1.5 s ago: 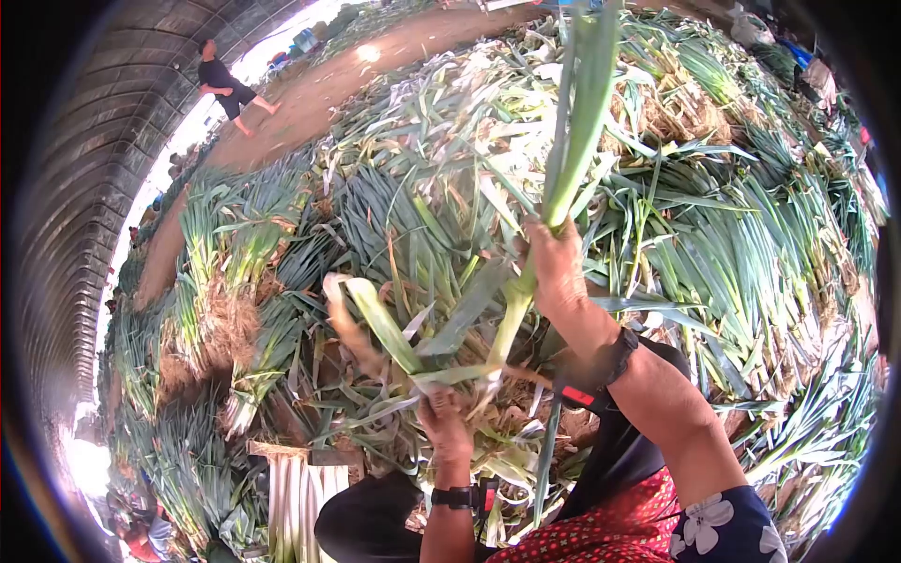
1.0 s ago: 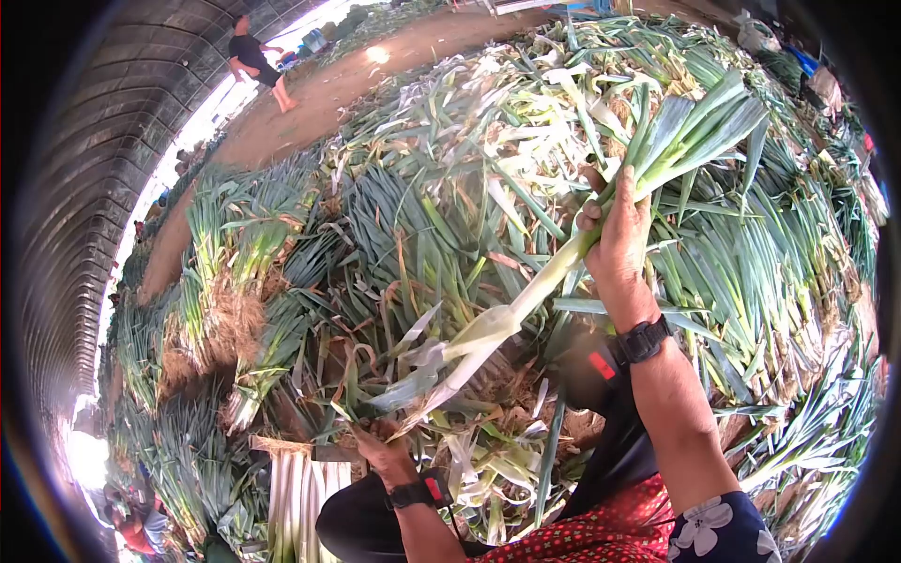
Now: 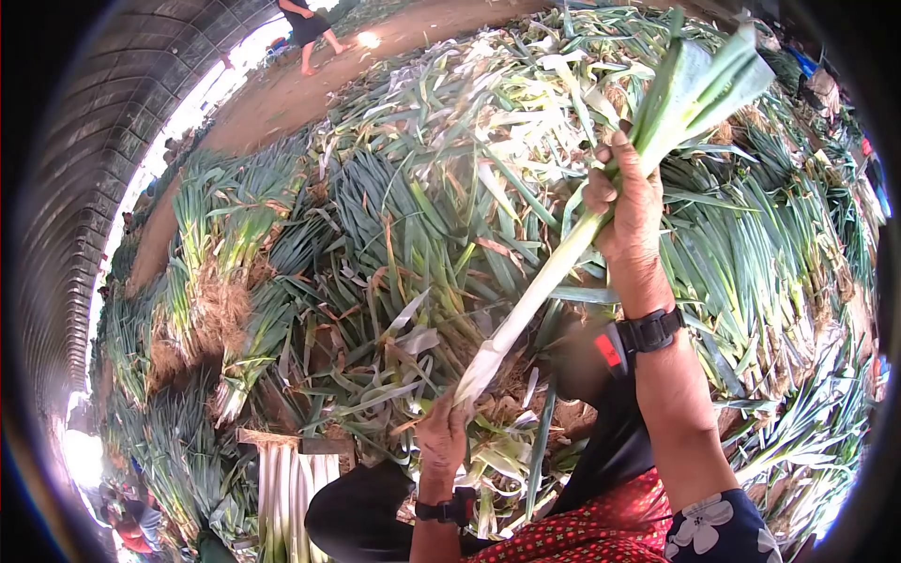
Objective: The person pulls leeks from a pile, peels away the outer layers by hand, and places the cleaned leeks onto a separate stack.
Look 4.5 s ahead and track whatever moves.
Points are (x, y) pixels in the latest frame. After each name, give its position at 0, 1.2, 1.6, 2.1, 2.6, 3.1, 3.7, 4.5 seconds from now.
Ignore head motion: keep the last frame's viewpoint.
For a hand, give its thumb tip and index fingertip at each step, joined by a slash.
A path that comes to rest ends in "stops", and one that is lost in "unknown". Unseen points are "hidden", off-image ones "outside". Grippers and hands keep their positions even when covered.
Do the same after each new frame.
long leek with white stalk: (570, 251) (569, 266) (584, 291) (550, 309) (589, 245) (418, 349) (319, 446) (304, 446)
left hand: (460, 403)/(458, 384) (497, 417)/(497, 391) (493, 487)/(488, 449) (472, 525)/(466, 496) (423, 511)/(409, 483) (374, 384)/(371, 333) (263, 445)/(293, 401) (218, 451)/(237, 446)
right hand: (619, 138)/(622, 143) (622, 168)/(611, 183) (621, 178)/(623, 191) (577, 190)/(580, 202) (655, 159)/(652, 177) (478, 286)/(453, 302) (413, 450)/(382, 420) (415, 412)/(380, 395)

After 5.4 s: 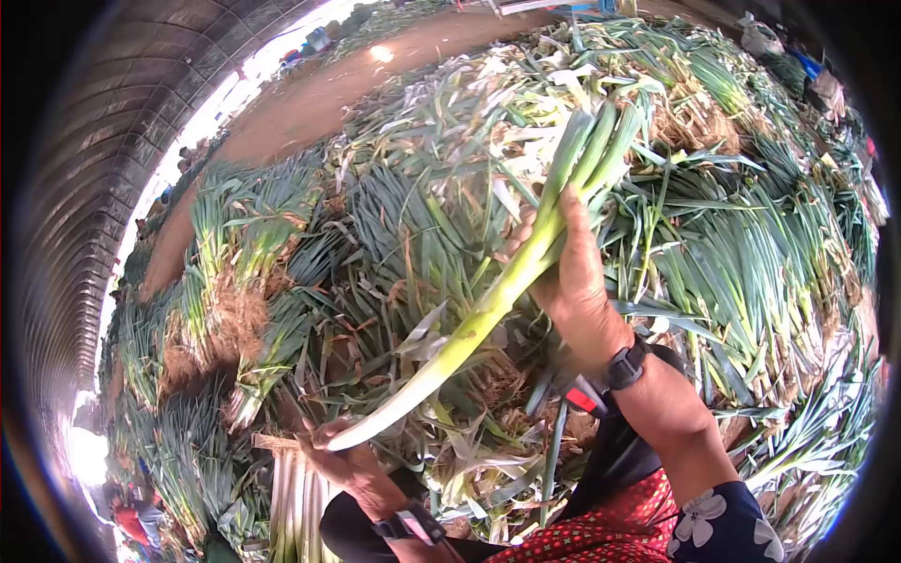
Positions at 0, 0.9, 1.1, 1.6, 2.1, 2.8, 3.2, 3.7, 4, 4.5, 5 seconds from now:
long leek with white stalk: (500, 296) (506, 329) (533, 318) (541, 303) (502, 332) (509, 348) (514, 347) (499, 359) (500, 368) (597, 314) (616, 278)
left hand: (296, 434)/(303, 418) (518, 409)/(515, 404) (474, 431)/(460, 431) (356, 430)/(346, 418) (505, 409)/(502, 390) (516, 425)/(519, 421) (499, 415)/(505, 416) (499, 406)/(493, 403) (512, 413)/(503, 411) (469, 426)/(462, 428) (388, 444)/(384, 447)
right hand: (576, 189)/(540, 199) (494, 257)/(480, 276) (542, 214)/(508, 227) (564, 199)/(516, 207) (488, 282)/(457, 290) (493, 306)/(443, 338) (500, 307)/(449, 341) (491, 356)/(440, 346) (489, 372)/(442, 359) (601, 231)/(516, 264) (687, 157)/(649, 147)

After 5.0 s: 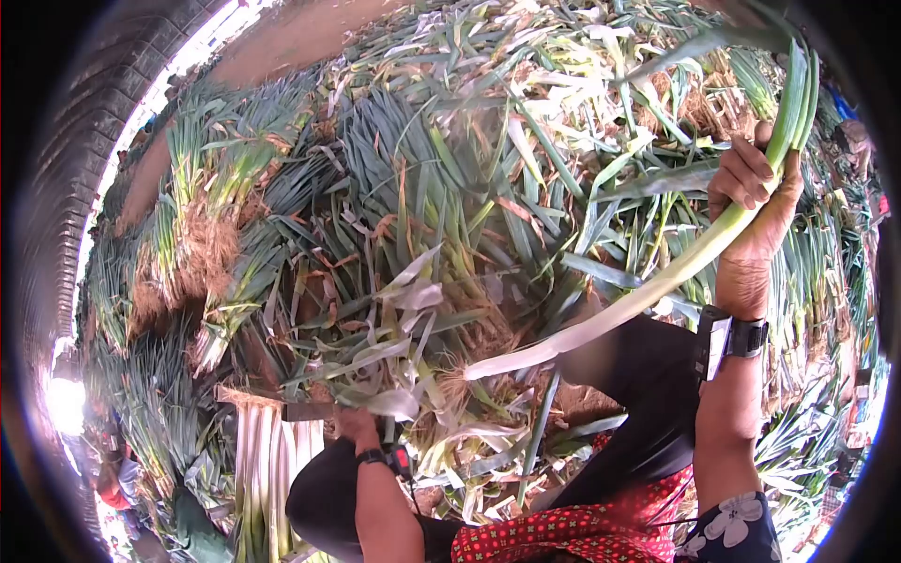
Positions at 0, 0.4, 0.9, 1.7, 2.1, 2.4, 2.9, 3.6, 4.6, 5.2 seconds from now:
long leek with white stalk: (690, 263) (663, 243) (631, 252) (605, 277) (588, 265) (586, 268) (587, 274) (576, 265) (433, 302) (593, 290)
left hand: (363, 400)/(357, 404) (461, 362)/(448, 342) (505, 397)/(498, 390) (367, 444)/(349, 438) (268, 421)/(260, 411) (346, 418)/(318, 407) (395, 419)/(389, 415) (347, 419)/(327, 392) (392, 340)/(388, 307) (565, 374)/(539, 336)
right hand: (794, 158)/(763, 131) (769, 148)/(736, 125) (744, 145)/(709, 138) (719, 161)/(710, 160) (731, 160)/(722, 158) (734, 160)/(724, 157) (733, 162)/(721, 159) (720, 167)/(713, 170) (533, 261)/(488, 284) (590, 283)/(590, 187)

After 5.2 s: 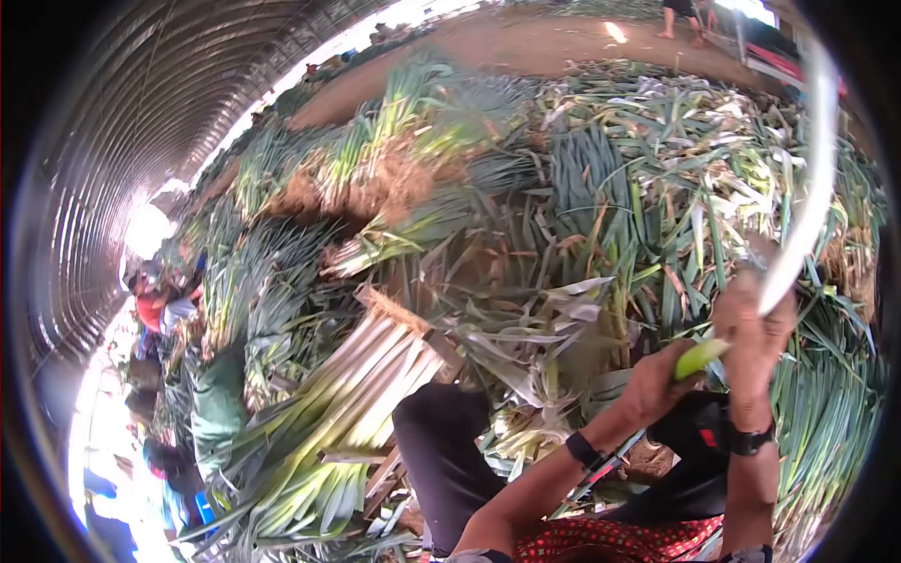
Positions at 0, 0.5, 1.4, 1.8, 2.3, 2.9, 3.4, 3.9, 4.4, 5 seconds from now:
long leek with white stalk: (725, 342) (389, 251) (318, 393) (328, 397) (322, 381) stops
left hand: (698, 378)/(692, 345) (285, 311)/(286, 269) (286, 405)/(283, 390) (293, 399)/(294, 394) (297, 395)/(296, 388) (424, 317)/(425, 296) (588, 442)/(588, 431) (600, 446)/(603, 436) (596, 448)/(596, 442) (593, 446)/(593, 439)

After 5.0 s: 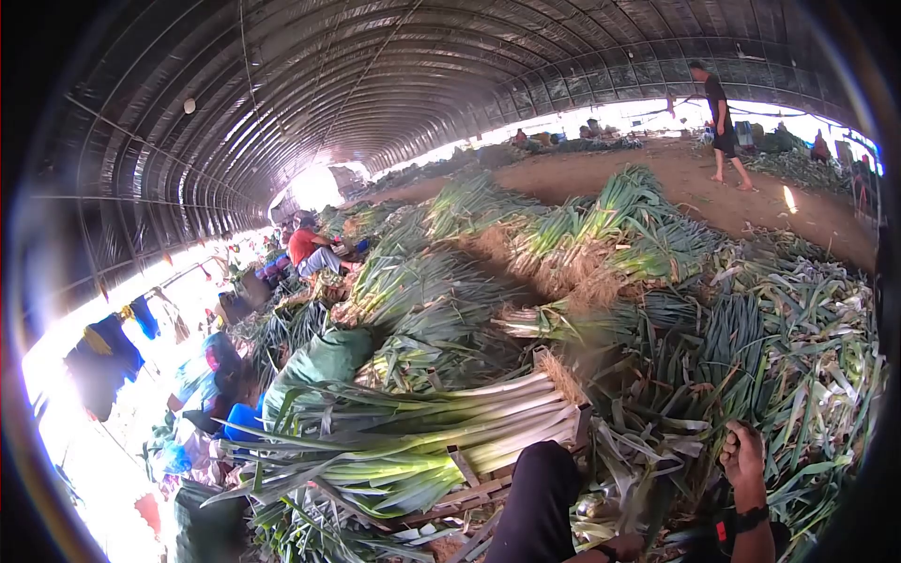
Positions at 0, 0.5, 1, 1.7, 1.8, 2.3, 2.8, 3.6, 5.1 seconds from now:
bundle of unpeeled leeks: (725, 366) (725, 366) (725, 366) (725, 366) (725, 366) (725, 366) (725, 366) (725, 366) (720, 390)
left hand: (646, 548)/(647, 544) (653, 544)/(655, 540) (681, 429)/(688, 418) (667, 443)/(675, 431) (666, 445)/(674, 434) (667, 449)/(676, 437) (666, 454)/(676, 442) (659, 455)/(668, 442) (660, 458)/(669, 447)
right hand: (738, 424)/(734, 425) (755, 416)/(759, 423) (749, 452)/(742, 455) (692, 480)/(704, 477) (681, 489)/(692, 488) (692, 485)/(695, 486) (694, 421)/(705, 411) (639, 472)/(638, 474) (698, 453)/(709, 441)

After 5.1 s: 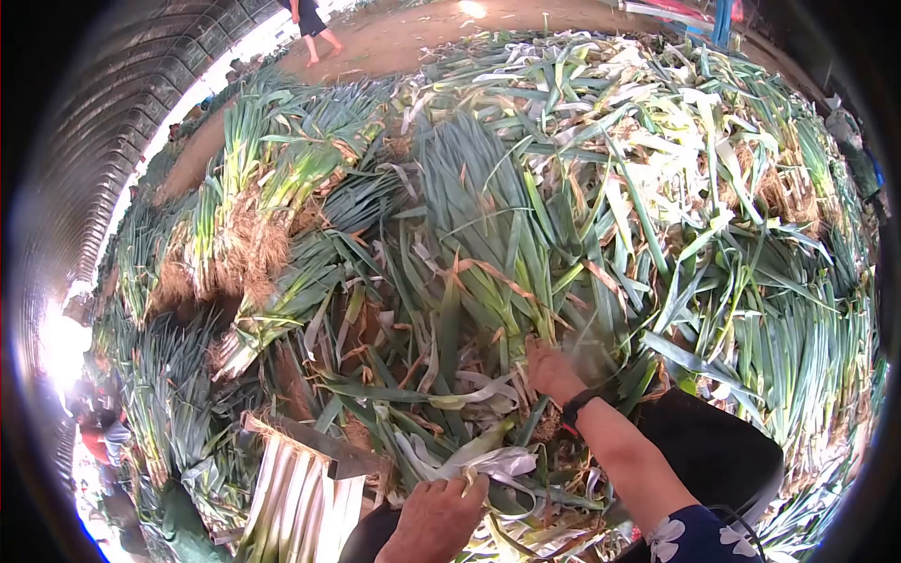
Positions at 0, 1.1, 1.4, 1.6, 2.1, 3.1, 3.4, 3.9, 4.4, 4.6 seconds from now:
bundle of unpeeled leeks: (493, 260) (508, 320) (508, 320) (506, 317) (507, 317) (605, 218) (605, 218) (605, 218) (611, 226) (611, 229)
loose green leek leaf: hidden hidden hidden hidden hidden (523, 335) (523, 335) (551, 355) (598, 355) (598, 355)
left hand: (479, 511)/(479, 485) (502, 429)/(489, 437) (497, 445)/(484, 450) (504, 448)/(489, 443) (501, 443)/(492, 437) (562, 438)/(553, 416) (542, 472)/(533, 451) (549, 461)/(544, 464) (592, 360)/(588, 353) (583, 345)/(579, 345)
right hand: (528, 362)/(531, 335) (537, 390)/(535, 382) (521, 356)/(526, 332) (518, 329)/(526, 305) (486, 331)/(500, 332) (780, 328)/(776, 323) (704, 326)/(701, 303) (625, 400)/(624, 399) (604, 310)/(599, 295) (609, 309)/(606, 300)

